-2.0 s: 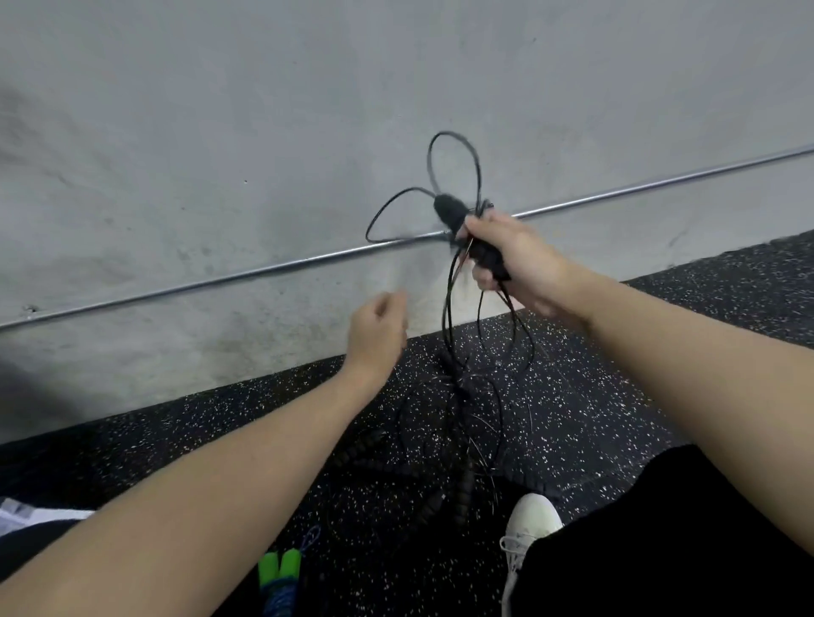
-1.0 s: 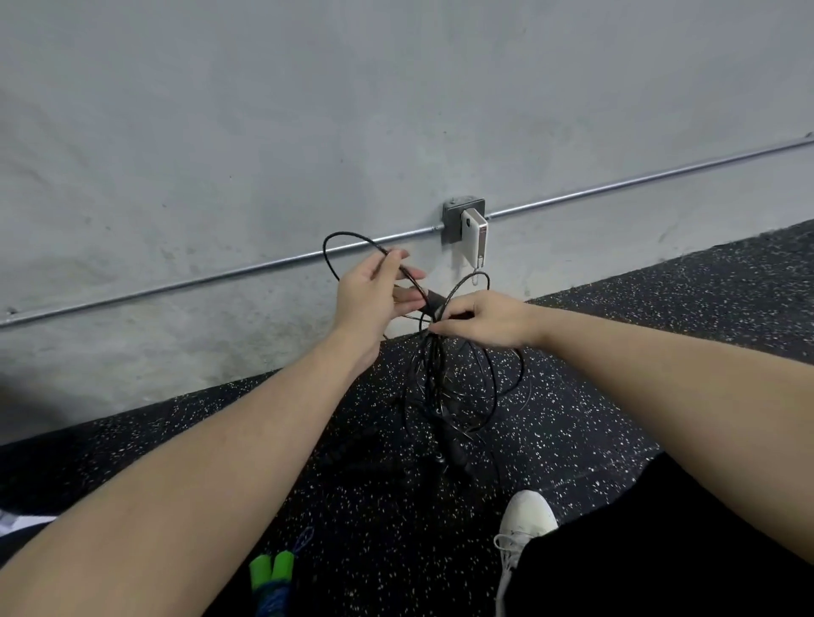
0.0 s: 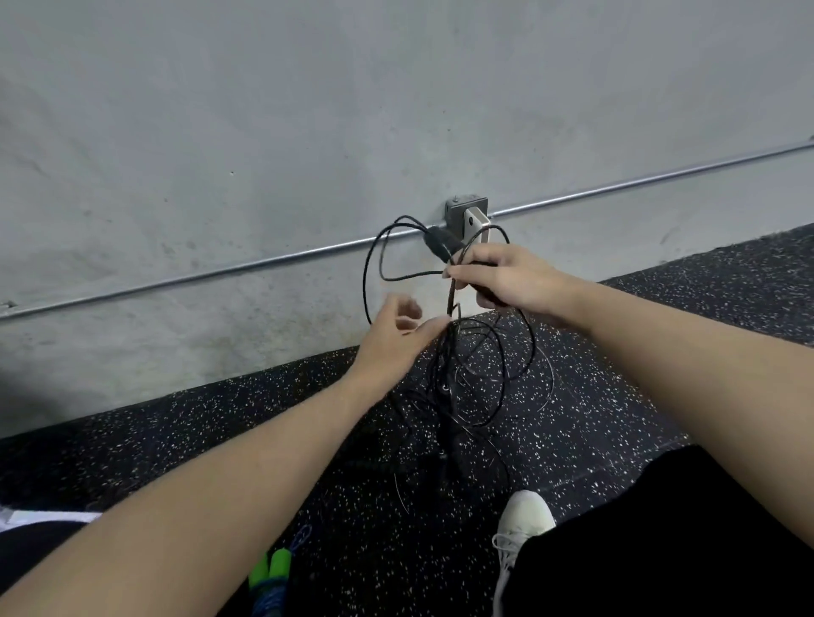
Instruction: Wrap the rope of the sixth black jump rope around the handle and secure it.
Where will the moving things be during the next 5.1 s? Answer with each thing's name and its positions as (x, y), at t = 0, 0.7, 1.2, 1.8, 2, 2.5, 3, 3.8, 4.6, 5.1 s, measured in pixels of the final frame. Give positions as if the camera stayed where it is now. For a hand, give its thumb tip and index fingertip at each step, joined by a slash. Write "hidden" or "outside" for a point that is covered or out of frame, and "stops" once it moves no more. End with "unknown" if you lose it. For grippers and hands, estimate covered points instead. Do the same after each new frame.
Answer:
black jump rope with foam handles (sixth): (458, 274) (493, 249) (459, 254) (447, 260) (440, 278) (298, 315) (378, 276) (302, 307) (223, 293) (211, 268)
left hand: (443, 309)/(424, 308) (410, 332)/(428, 330) (416, 358)/(425, 343) (410, 349)/(403, 341) (391, 320)/(384, 312) (301, 284)/(300, 295) (369, 259)/(382, 272) (298, 300)/(338, 302) (220, 289)/(203, 256) (254, 271)/(246, 274)
right hand: (447, 271)/(456, 284) (515, 199)/(517, 207) (484, 209)/(487, 217) (471, 206)/(463, 221) (456, 222)/(446, 249) (484, 272)/(482, 307) (392, 248)/(379, 260) (339, 241)/(345, 236) (307, 242)/(319, 255) (257, 298)/(248, 309)

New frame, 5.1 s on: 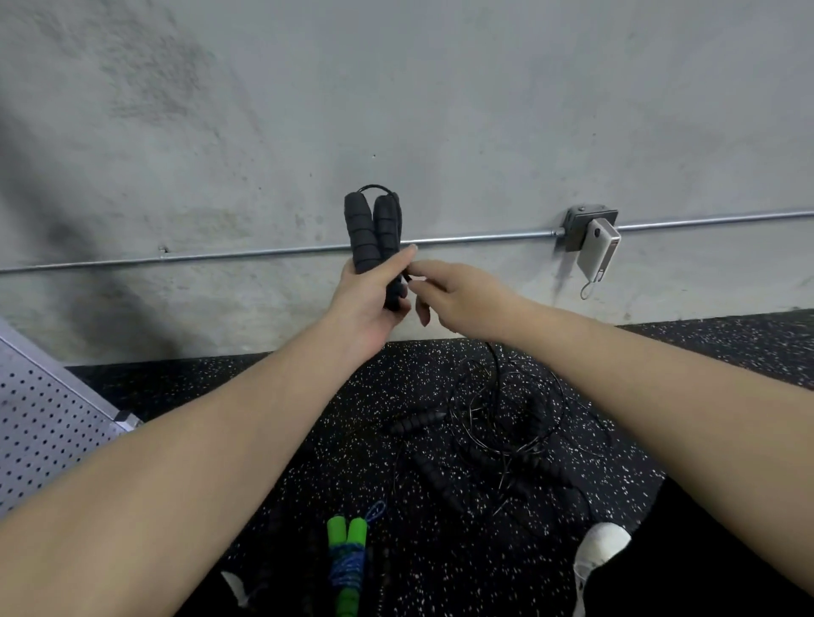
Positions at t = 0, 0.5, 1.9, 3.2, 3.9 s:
black jump rope with foam handles (sixth): (376, 244) (380, 250) (447, 395) (405, 285) (438, 406)
left hand: (415, 253)/(395, 255) (399, 263)/(395, 263) (428, 420)/(431, 378) (375, 311)/(395, 304) (406, 375)/(427, 370)
right hand: (418, 279)/(405, 288) (442, 303)/(435, 309) (422, 330)/(430, 326) (424, 338)/(427, 363) (428, 353)/(454, 354)

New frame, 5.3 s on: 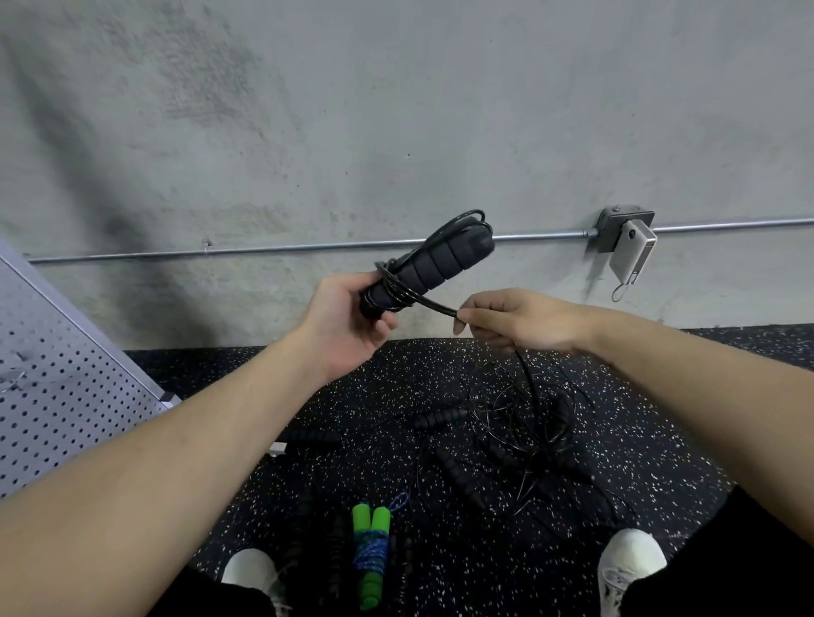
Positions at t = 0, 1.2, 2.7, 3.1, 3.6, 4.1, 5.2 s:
black jump rope with foam handles (sixth): (426, 270) (457, 340) (462, 332) (458, 372) (433, 302) (434, 266) (441, 306)
left hand: (388, 284)/(405, 288) (434, 327)/(438, 315) (432, 296)/(438, 319) (437, 331)/(439, 330) (412, 290)/(410, 287) (389, 277)/(402, 275) (400, 291)/(418, 296)
right hand: (456, 315)/(460, 339) (472, 290)/(475, 319) (495, 329)/(511, 343) (462, 312)/(479, 333) (457, 291)/(462, 317) (458, 285)/(460, 312) (484, 323)/(483, 333)

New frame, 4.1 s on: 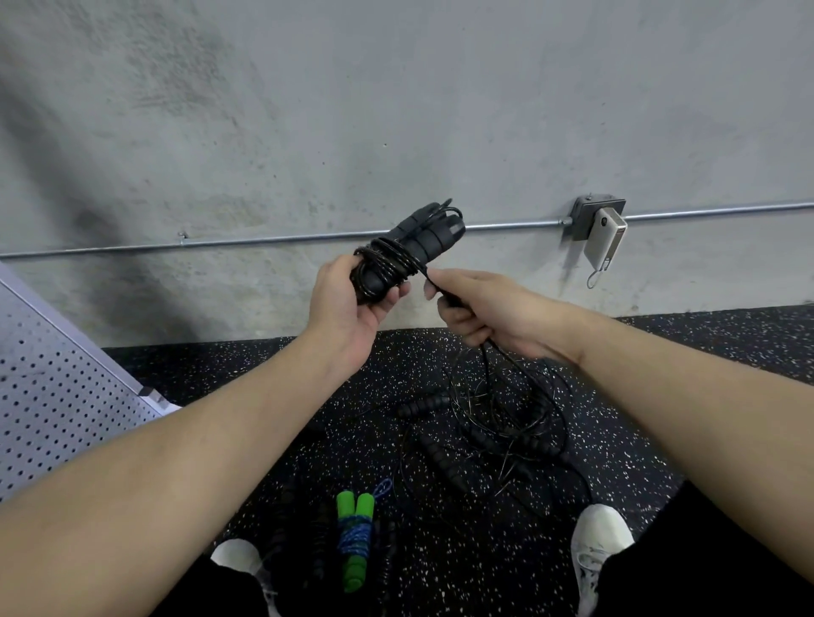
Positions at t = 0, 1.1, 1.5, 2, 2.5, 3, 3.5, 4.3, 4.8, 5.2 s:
black jump rope with foam handles (sixth): (406, 252) (413, 291) (426, 366) (409, 288) (425, 268) (425, 288) (408, 276) (460, 344) (436, 303) (419, 277)
left hand: (362, 264)/(376, 261) (372, 277)/(390, 280) (404, 326)/(414, 327) (383, 283)/(387, 276) (385, 286)/(408, 259) (451, 278)/(416, 291) (417, 279)/(414, 274) (450, 367)/(440, 325) (457, 321)/(437, 272) (440, 285)/(426, 237)
right hand: (429, 269)/(431, 296) (457, 307)/(455, 316) (429, 309)/(445, 330) (432, 275)/(431, 302) (445, 260)/(453, 279) (438, 280)/(450, 302) (474, 308)/(465, 324) (458, 308)/(465, 315) (440, 281)/(434, 272) (440, 276)/(440, 261)

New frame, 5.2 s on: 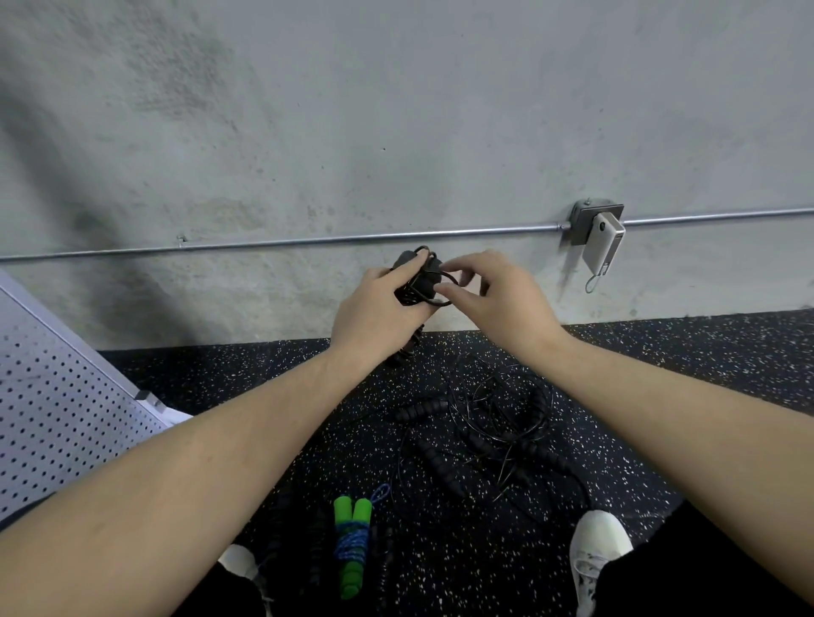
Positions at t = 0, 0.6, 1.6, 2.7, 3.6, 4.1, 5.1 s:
black jump rope with foam handles (sixth): (417, 282) (432, 286) (425, 281) (424, 277) (431, 294) (437, 317) (432, 320)
left hand: (438, 291)/(424, 242) (451, 305)/(435, 249) (448, 307)/(439, 251) (435, 285)/(442, 259) (435, 304)/(445, 286) (445, 315)/(441, 287) (435, 298)/(427, 301)
right hand: (438, 282)/(438, 266) (472, 260)/(466, 269) (455, 271)/(447, 265) (446, 285)/(453, 252) (449, 298)/(460, 282) (454, 313)/(460, 301) (444, 285)/(460, 273)

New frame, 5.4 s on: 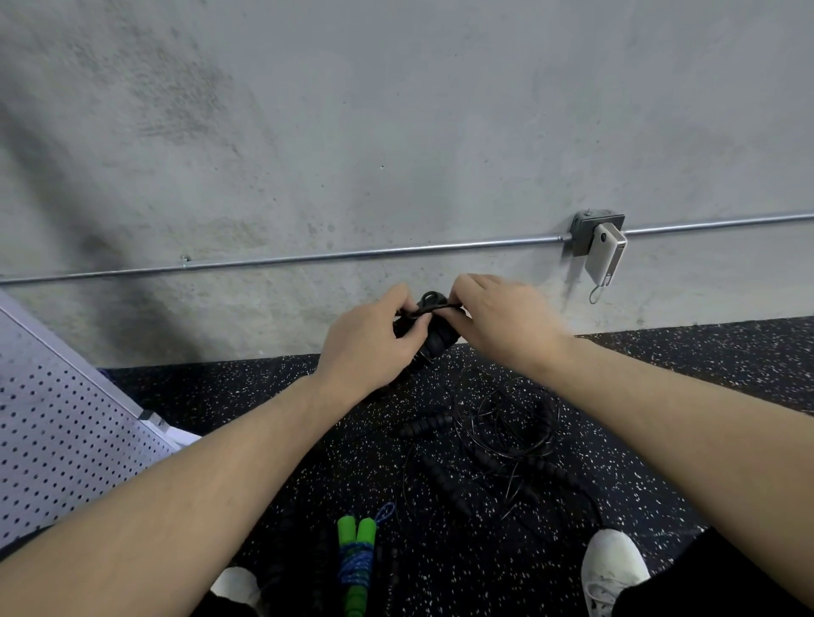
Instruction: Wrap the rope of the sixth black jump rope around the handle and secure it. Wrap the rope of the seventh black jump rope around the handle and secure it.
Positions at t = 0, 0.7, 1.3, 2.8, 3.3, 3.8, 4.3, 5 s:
black jump rope with foam handles (sixth): (427, 331) (446, 339) (446, 354) (324, 577) (346, 552) (424, 506) stops
black jump rope with foam handles (seventh): hidden hidden hidden (296, 451) (296, 451) (306, 446) (333, 413) (373, 315)
left hand: (427, 314)/(413, 318) (450, 336)/(427, 335) (463, 373)/(454, 322) (347, 537)/(317, 522) (357, 482)/(344, 475) (318, 456)/(322, 432) (340, 420)/(339, 408) (384, 321)/(379, 303)
right hand: (438, 305)/(460, 303) (457, 318)/(456, 317) (460, 315)/(454, 286) (361, 474)/(381, 482) (388, 486)/(398, 485) (384, 450)/(385, 455) (393, 430)/(398, 428) (451, 357)/(464, 362)

